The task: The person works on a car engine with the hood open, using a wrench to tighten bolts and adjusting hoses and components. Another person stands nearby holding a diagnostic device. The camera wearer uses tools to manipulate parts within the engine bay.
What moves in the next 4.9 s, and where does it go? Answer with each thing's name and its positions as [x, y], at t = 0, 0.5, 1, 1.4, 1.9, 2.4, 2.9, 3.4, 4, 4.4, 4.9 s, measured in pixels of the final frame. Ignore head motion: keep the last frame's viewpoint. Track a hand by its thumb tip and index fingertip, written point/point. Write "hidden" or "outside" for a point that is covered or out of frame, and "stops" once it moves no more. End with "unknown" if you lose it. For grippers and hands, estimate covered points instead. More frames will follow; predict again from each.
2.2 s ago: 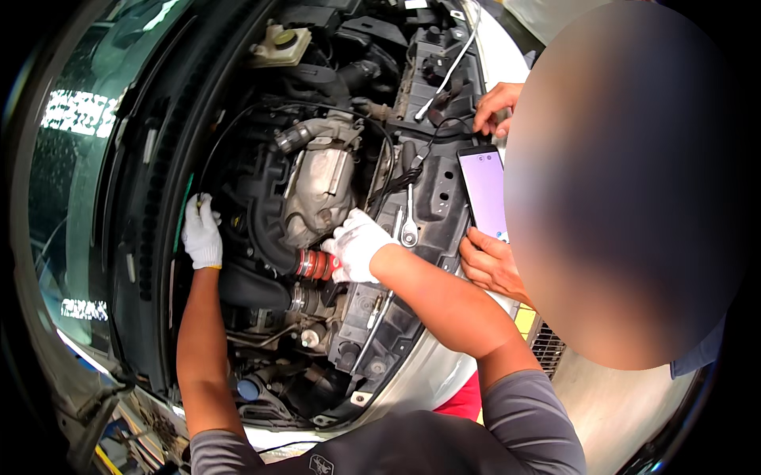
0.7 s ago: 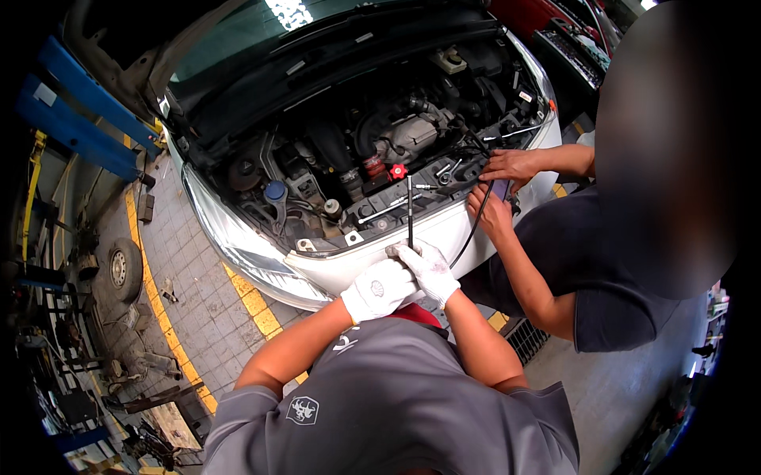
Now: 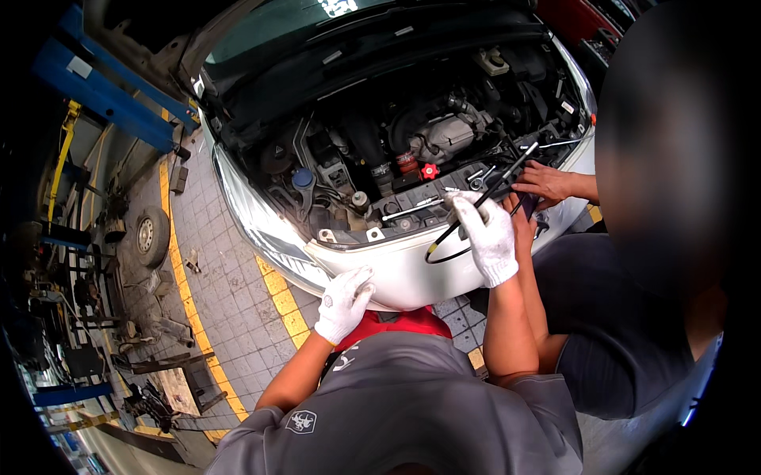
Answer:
black flexible borescope probe: [435, 259] [454, 273] [446, 270] [442, 259] [478, 214] [523, 200] [577, 184] [531, 97] stops
left hand: [368, 291]/[367, 274] [373, 253]/[369, 226] [374, 252]/[373, 234] [371, 254]/[371, 236] [376, 242]/[376, 231] [394, 245]/[393, 225] [390, 274]/[386, 254] [426, 242]/[425, 225] [393, 219]/[396, 208] [410, 216]/[408, 205] [420, 221]/[413, 205]
right hand: [454, 205]/[449, 200] [374, 246]/[375, 229] [448, 184]/[448, 182] [434, 188]/[437, 183] [394, 199]/[399, 197] [438, 174]/[441, 166] [528, 147]/[522, 128] [493, 170]/[490, 160] [446, 199]/[438, 188] [486, 159]/[482, 147] [423, 92]/[431, 86]

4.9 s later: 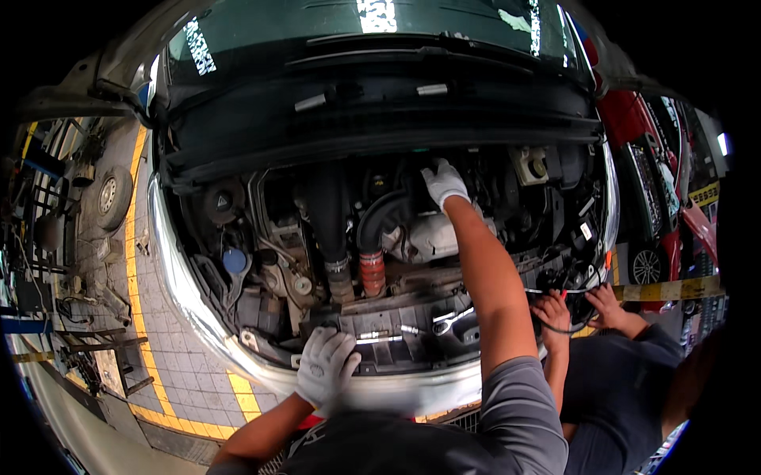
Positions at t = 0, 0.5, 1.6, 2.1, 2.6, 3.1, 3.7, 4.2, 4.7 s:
left hand: [357, 358]/[354, 343] [360, 360]/[356, 341] [359, 360]/[354, 344] [358, 360]/[354, 346] [357, 361]/[354, 345] [358, 363]/[355, 346] [359, 362]/[354, 347] [403, 242]/[399, 219] [420, 174]/[411, 166]
right hand: [426, 169]/[440, 160] [419, 159]/[426, 153] [412, 154]/[418, 141] [416, 166]/[425, 157] [414, 155]/[422, 141] [413, 154]/[423, 140] [415, 156]/[425, 142] [429, 177]/[438, 168] [420, 159]/[422, 158]

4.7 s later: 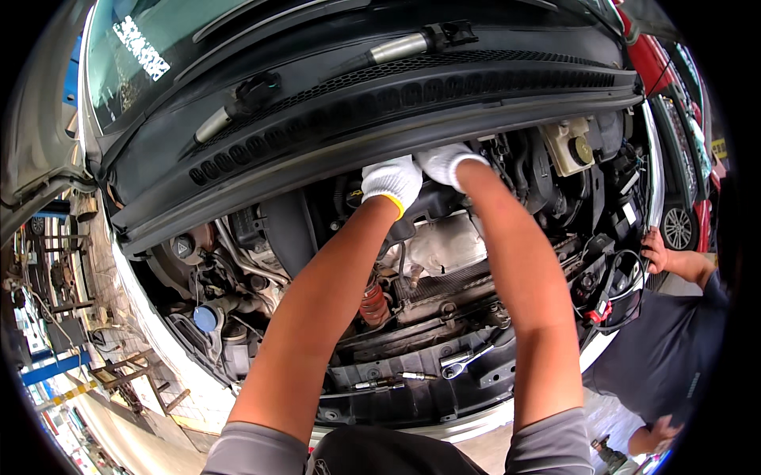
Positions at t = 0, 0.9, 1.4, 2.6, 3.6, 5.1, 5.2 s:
left hand: [414, 164]/[402, 152] [412, 147]/[400, 138] [415, 141]/[398, 136] [406, 154]/[403, 155] [413, 160]/[413, 162] [406, 166]/[405, 160] [408, 167]/[407, 161]
right hand: [412, 143]/[416, 139] [426, 130]/[423, 136] [418, 155]/[432, 149] [432, 160]/[436, 141] [422, 149]/[433, 138] [423, 147]/[434, 143] [427, 146]/[437, 143]

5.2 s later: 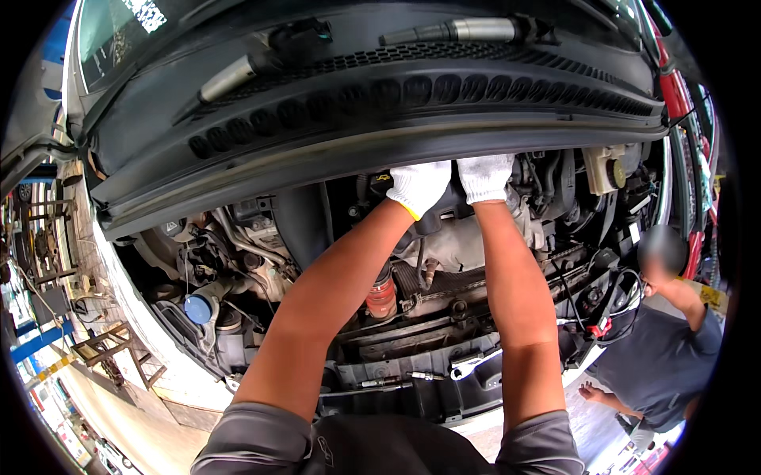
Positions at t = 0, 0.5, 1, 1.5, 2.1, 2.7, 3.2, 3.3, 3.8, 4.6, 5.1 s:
black and silver ignition coil: hidden [532, 213] [492, 439] outside [213, 420] [160, 310] [138, 180] [127, 201] stops
left hand: [438, 155]/[436, 148] [387, 322]/[390, 294] [369, 463]/[356, 437] outside/[334, 469] [236, 404]/[213, 375] [180, 160]/[170, 116] [163, 183]/[139, 147] [153, 217]/[126, 186] [327, 415]/[325, 403] [324, 419]/[320, 413] [325, 422]/[322, 417]
right hand: [460, 136]/[470, 134] [572, 237]/[563, 225] [538, 430]/[533, 420] outside outside/[317, 462] [321, 460]/[329, 431] [325, 467]/[332, 442] [330, 470]/[336, 447] [370, 453]/[372, 436] [435, 346]/[451, 325] [434, 337]/[457, 315]

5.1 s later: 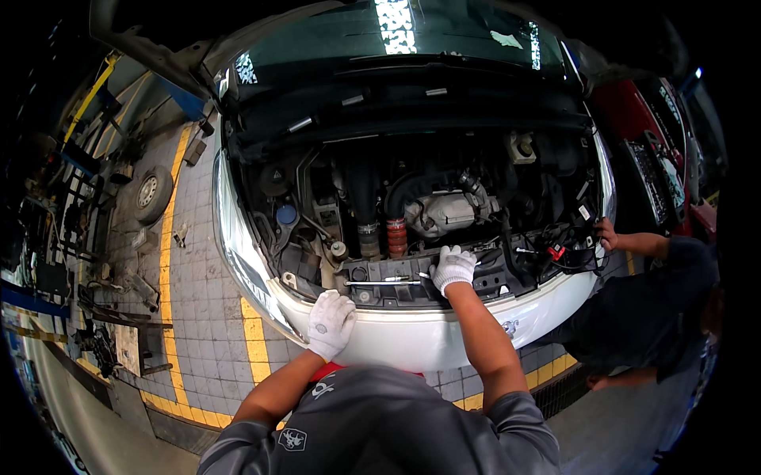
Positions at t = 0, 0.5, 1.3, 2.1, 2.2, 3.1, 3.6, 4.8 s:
chrome extension bar with socket: [380, 283] [380, 283] [380, 283] [380, 283] [380, 283] [380, 283] [388, 282] [383, 306]
left hand: [353, 315]/[352, 310] [356, 316]/[353, 309] [404, 326]/[401, 298] [392, 307]/[388, 290] [392, 310]/[388, 292] [392, 304]/[388, 286] [384, 299]/[385, 284] [378, 324]/[384, 322]
right hand: [434, 268]/[449, 253] [439, 263]/[452, 253] [416, 313]/[412, 308] [440, 143]/[446, 143] [440, 146]/[444, 147] [440, 147]/[441, 133] [452, 239]/[451, 234] [472, 267]/[467, 253]

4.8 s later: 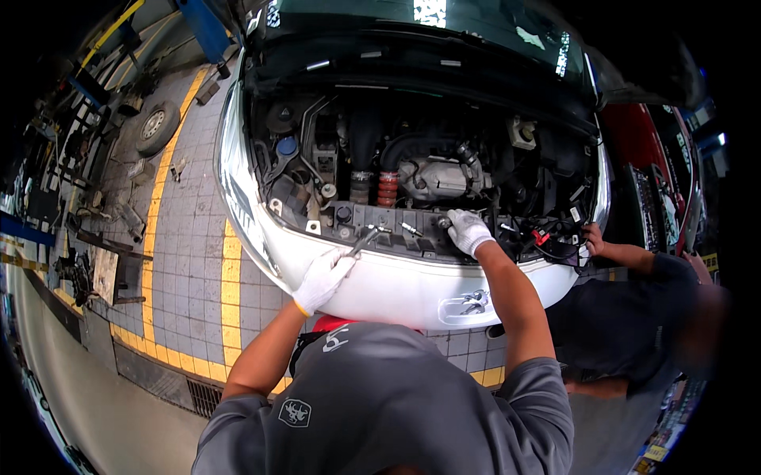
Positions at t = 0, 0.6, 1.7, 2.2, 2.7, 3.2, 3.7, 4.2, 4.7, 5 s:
ratchet wrench with black handle: [454, 222] [442, 277] [467, 164] [426, 151] [394, 142] hidden hidden hidden hidden hidden
chrome extension bar with socket: [358, 246] [409, 244] [460, 134] hidden hidden hidden hidden hidden hidden hidden
left hand: [350, 261]/[356, 262] [393, 249]/[397, 236] [443, 135]/[442, 123] [421, 126]/[416, 126] [408, 132]/[405, 125] [426, 126]/[424, 123] [425, 122]/[417, 123] [417, 127]/[414, 122] [421, 121]/[419, 117] [419, 135]/[414, 119]
right hand: [451, 231]/[449, 218] [453, 243]/[436, 255] [480, 131]/[478, 132] [436, 122]/[433, 131] [419, 107]/[417, 108] [429, 126]/[427, 116] [445, 115]/[439, 122] [418, 129]/[422, 121] [423, 113]/[422, 111] [423, 107]/[419, 105]

